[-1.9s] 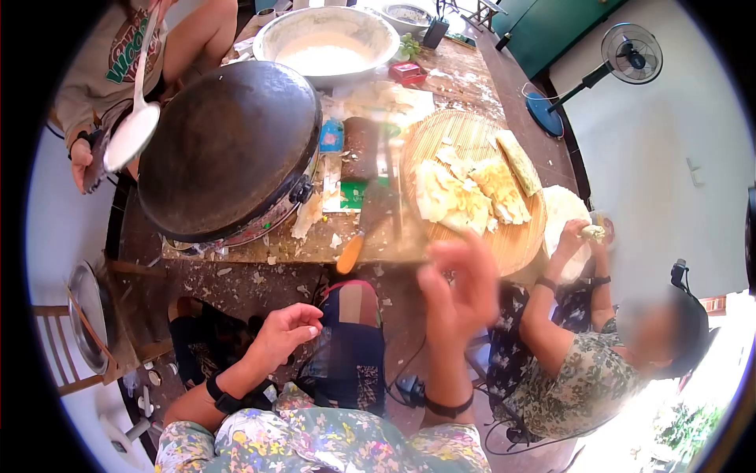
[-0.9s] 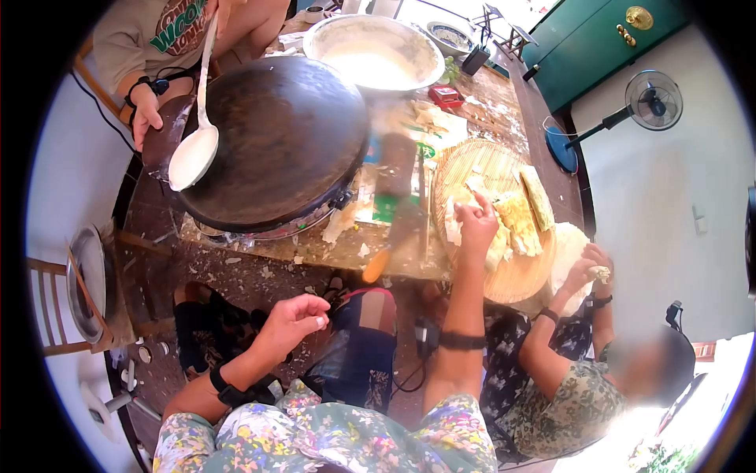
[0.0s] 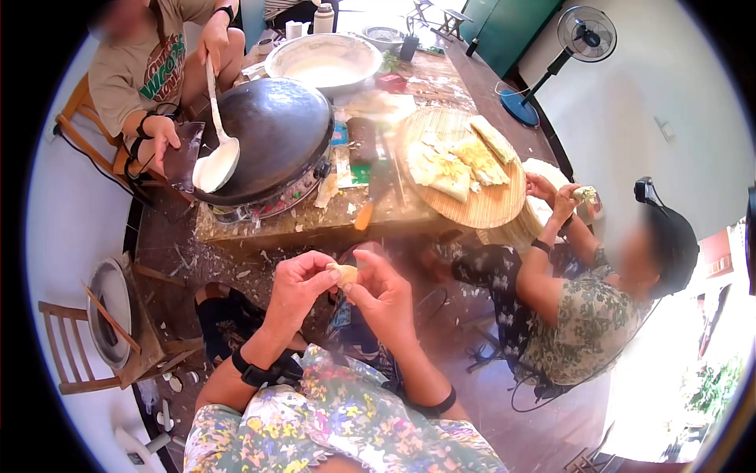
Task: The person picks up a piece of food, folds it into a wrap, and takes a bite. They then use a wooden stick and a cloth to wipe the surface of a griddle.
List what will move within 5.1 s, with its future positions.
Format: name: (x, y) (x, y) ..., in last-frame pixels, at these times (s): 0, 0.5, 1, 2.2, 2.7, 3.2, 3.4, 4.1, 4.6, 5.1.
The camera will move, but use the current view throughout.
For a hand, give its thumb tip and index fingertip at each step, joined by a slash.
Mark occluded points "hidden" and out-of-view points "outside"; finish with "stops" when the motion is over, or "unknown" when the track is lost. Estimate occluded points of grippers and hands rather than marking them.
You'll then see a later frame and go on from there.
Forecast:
small scrap of pancake: (345, 274) (343, 287) (343, 281) (333, 293) (369, 291) (363, 263) (362, 260) (359, 263) (367, 326) (384, 359)
empty round bamboo tray: hidden hidden (460, 170) (460, 170) (460, 170) (468, 154) (462, 153) (459, 169) (457, 265) (490, 227)
left hand: (336, 273)/(338, 270) (331, 282)/(334, 281) (330, 276)/(334, 273) (327, 285)/(333, 283) (350, 277)/(352, 271) (350, 256)/(350, 251) (350, 252)/(350, 248) (344, 255)/(344, 250) (355, 316)/(349, 307) (367, 352)/(363, 339)
right hand: (348, 284)/(355, 256) (346, 295)/(347, 277) (354, 290)/(355, 275) (343, 295)/(346, 282) (459, 229)/(462, 227) (468, 204)/(470, 205) (461, 197)/(463, 196) (459, 246)/(462, 235) (475, 347)/(477, 328) (509, 309)/(511, 290)

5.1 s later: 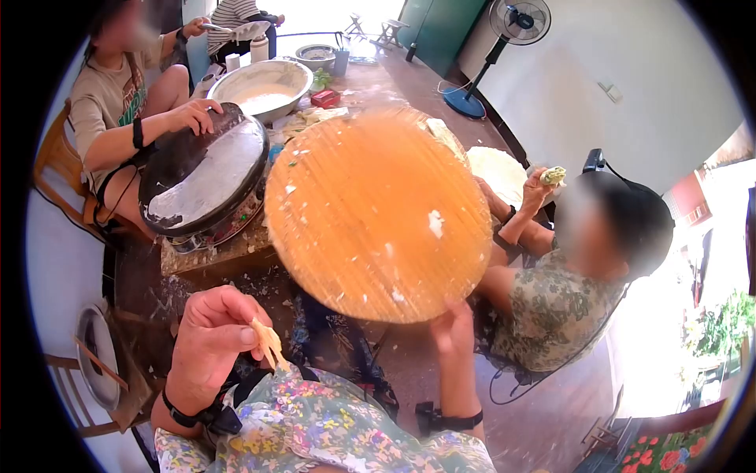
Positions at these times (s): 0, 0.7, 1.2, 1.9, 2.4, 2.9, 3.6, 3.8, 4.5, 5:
small scrap of pancake: (269, 343) (365, 344) hidden hidden hidden hidden hidden hidden hidden hidden
empty round bamboo tray: (378, 215) (454, 155) (493, 169) (491, 178) stops
left hand: (251, 335)/(250, 325) (336, 347)/(360, 316) (343, 359)/(364, 351) (294, 340)/(301, 336) (264, 344)/(269, 342) (258, 350)/(266, 348) (252, 358)/(260, 356) (249, 359)/(258, 356) stops
right hand: (445, 298)/(447, 279) (478, 203)/(477, 199) (497, 213)/(488, 212) (375, 299)/(375, 292) (357, 313)/(357, 298) (306, 343)/(298, 330) (285, 355)/(274, 346) (283, 356)/(273, 348) (280, 354)/(272, 347) (277, 353)/(266, 346)

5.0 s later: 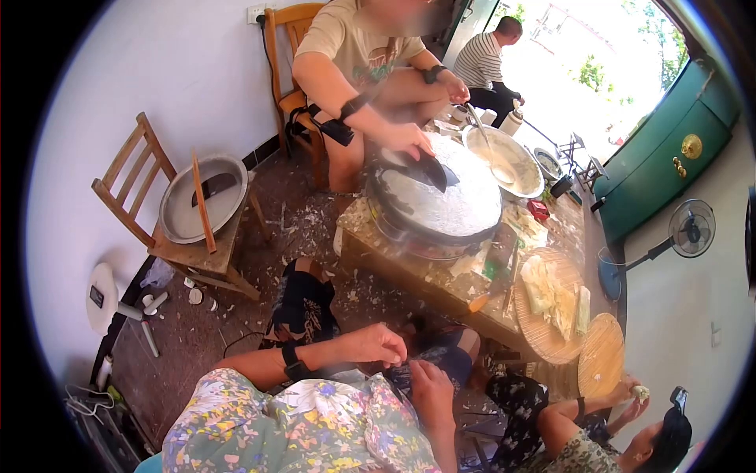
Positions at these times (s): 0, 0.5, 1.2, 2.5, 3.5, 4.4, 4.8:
left hand: (398, 361)/(402, 362) (399, 361)/(403, 362) (402, 362)/(406, 365) (403, 364)/(407, 366) (402, 358)/(405, 361) (413, 335)/(415, 337) (413, 332)/(415, 334)
right hand: (416, 376)/(414, 365) (420, 376)/(417, 365) (430, 379)/(426, 367) (434, 375)/(431, 366) (506, 360)/(507, 351) (538, 314)/(535, 315) (545, 306)/(542, 308)

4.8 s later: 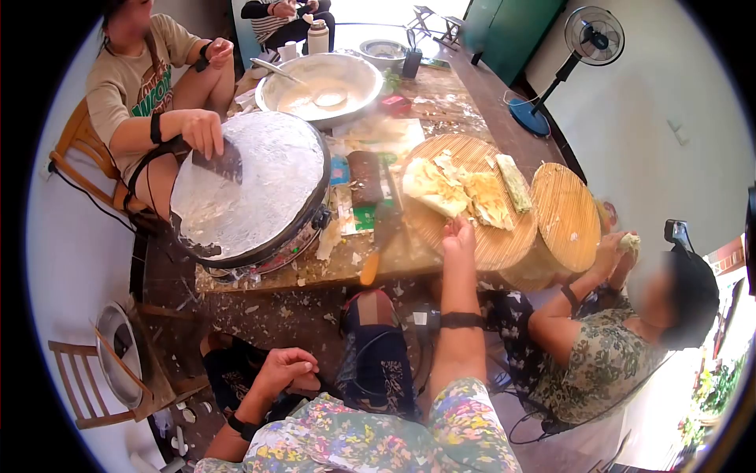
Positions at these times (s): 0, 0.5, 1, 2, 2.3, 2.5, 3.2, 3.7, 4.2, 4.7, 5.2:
folded pancake with green filling: (435, 188) (433, 187) (438, 207) (444, 227) (445, 227) (449, 232) (451, 236) (448, 238) (447, 212) (480, 164) (510, 151)
left hand: (308, 366)/(314, 364) (308, 363)/(313, 361) (315, 363)/(320, 361) (372, 306)/(376, 306) (419, 245)/(420, 240) (435, 221)/(441, 207) (433, 229)/(434, 223) (440, 233)/(437, 223) (435, 209)/(438, 198) (462, 174)/(468, 153) (487, 153)/(490, 132)
right hand: (458, 213)/(458, 216) (448, 202)/(451, 207) (455, 230)/(462, 231) (468, 259)/(464, 257) (456, 254)/(458, 252) (453, 253)/(459, 253) (462, 244)/(470, 240) (459, 245)/(467, 234) (458, 225)/(468, 206) (488, 182)/(502, 164) (508, 164)/(513, 148)

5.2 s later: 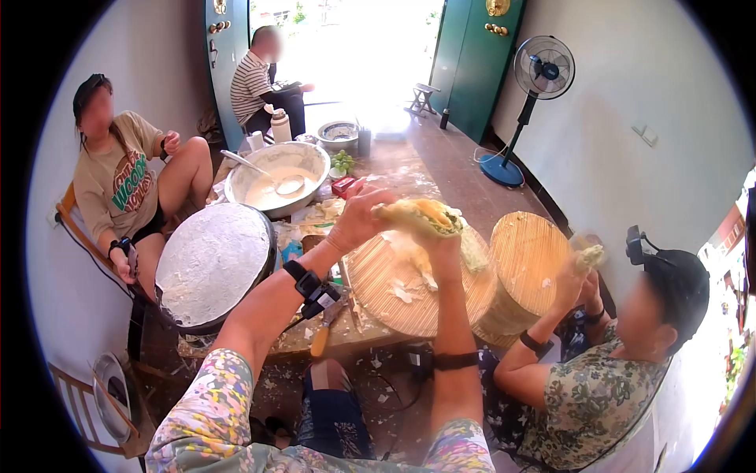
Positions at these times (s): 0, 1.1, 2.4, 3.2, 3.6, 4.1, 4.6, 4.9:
folded pancake with green filling: (419, 218) (415, 246) (368, 350) (374, 388) (407, 334) (396, 303) (350, 294) (335, 351)
left hand: (395, 224)/(394, 204) (380, 219)/(380, 216) (330, 363)/(318, 391) (340, 335)/(326, 336) (354, 284)/(353, 286) (333, 274)/(328, 274) (322, 287)/(306, 261) (316, 332)/(305, 292)
right hand: (414, 231)/(419, 214) (405, 243)/(428, 218) (423, 411)/(461, 419) (416, 369)/(443, 363) (394, 338)/(438, 296) (405, 299)/(442, 269) (377, 310)/(405, 268) (364, 367)/(400, 343)

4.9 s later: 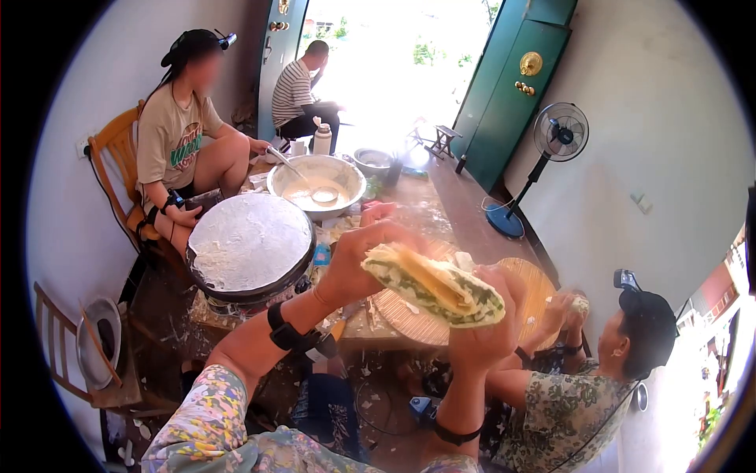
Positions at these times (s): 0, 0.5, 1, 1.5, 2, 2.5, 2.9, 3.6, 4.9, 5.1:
folded pancake with green filling: (433, 284) (422, 369) (410, 377) (401, 381) (408, 385) (402, 361) (423, 285) (434, 223) (404, 283) (403, 286)
left hand: (417, 276)/(413, 253) (429, 355)/(423, 345) (402, 374)/(424, 361) (425, 356)/(421, 351) (425, 380)/(420, 357) (429, 353)/(421, 332) (426, 267)/(422, 269) (428, 219)/(422, 205) (395, 278)/(399, 276) (394, 279)/(400, 278)
right hand: (453, 290)/(481, 269) (464, 436)/(494, 436) (458, 459)/(480, 455) outside/(474, 462) outside/(469, 465) (452, 453)/(479, 439) (457, 360)/(477, 339) (462, 237)/(475, 204) (415, 296)/(421, 281) (413, 298)/(422, 284)

